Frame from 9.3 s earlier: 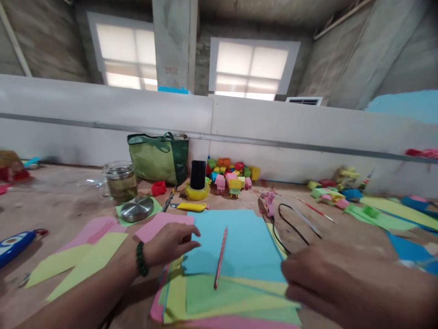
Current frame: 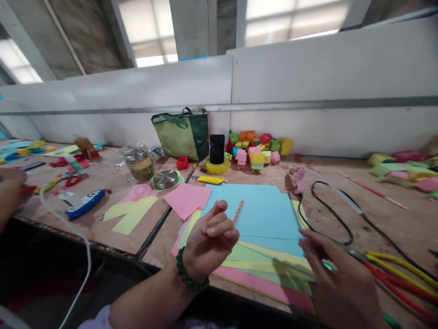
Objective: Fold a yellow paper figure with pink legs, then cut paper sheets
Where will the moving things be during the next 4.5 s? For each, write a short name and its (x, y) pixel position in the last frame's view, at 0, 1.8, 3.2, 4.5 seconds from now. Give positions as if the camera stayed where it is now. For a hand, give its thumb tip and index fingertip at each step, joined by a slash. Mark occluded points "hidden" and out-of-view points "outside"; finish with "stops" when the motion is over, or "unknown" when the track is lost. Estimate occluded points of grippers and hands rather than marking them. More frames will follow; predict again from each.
light blue paper sheet: (253, 213) (247, 220) (240, 254) (238, 233)
left hand: (219, 207)/(218, 206) (209, 219)/(206, 208) (232, 297)/(247, 293) (203, 225)/(202, 210)
right hand: (306, 244)/(299, 232) (289, 261)/(271, 247) (293, 311)/(269, 284) (256, 222)/(259, 224)

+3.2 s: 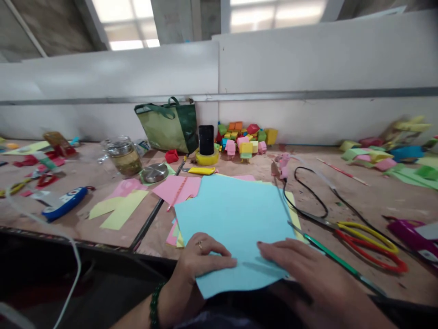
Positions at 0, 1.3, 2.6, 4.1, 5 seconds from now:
light blue paper sheet: (234, 233) (231, 217) (234, 216) (245, 205) (250, 204)
left hand: (228, 270)/(241, 264) (197, 212)/(195, 198) (214, 200)/(212, 185) (214, 174)/(215, 180) (215, 176)/(212, 178)
right hand: (281, 273)/(260, 253) (247, 204)/(249, 207) (249, 210)/(251, 210) (273, 189)/(281, 191) (281, 186)/(288, 191)

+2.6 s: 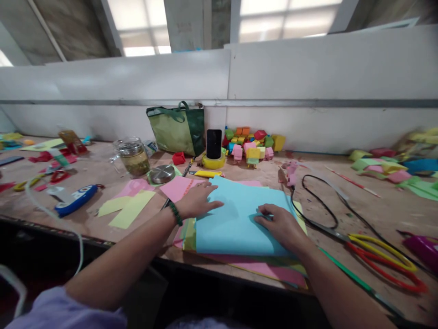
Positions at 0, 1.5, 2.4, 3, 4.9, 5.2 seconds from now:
light blue paper sheet: (240, 222) (250, 210) (255, 209) (249, 209) (257, 210) (249, 210)
left hand: (221, 205)/(218, 189) (223, 179)/(223, 185) (223, 181)/(219, 183) (224, 182)/(219, 183) (220, 177)/(213, 185) (221, 179)/(212, 185)
right hand: (256, 217)/(258, 217) (282, 197)/(290, 200) (290, 194)/(297, 199) (294, 198)/(293, 205) (303, 200)/(307, 203) (300, 196)/(298, 202)

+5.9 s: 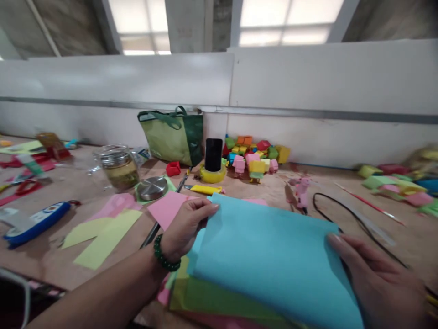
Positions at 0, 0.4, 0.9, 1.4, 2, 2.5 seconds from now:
light blue paper sheet: (270, 258) (268, 255) (265, 254) (253, 247) stops
left hand: (223, 206)/(211, 213) (221, 207)/(210, 213) (222, 208)/(211, 212) (223, 216)/(213, 218) (220, 207)/(213, 210) (218, 206)/(210, 213)

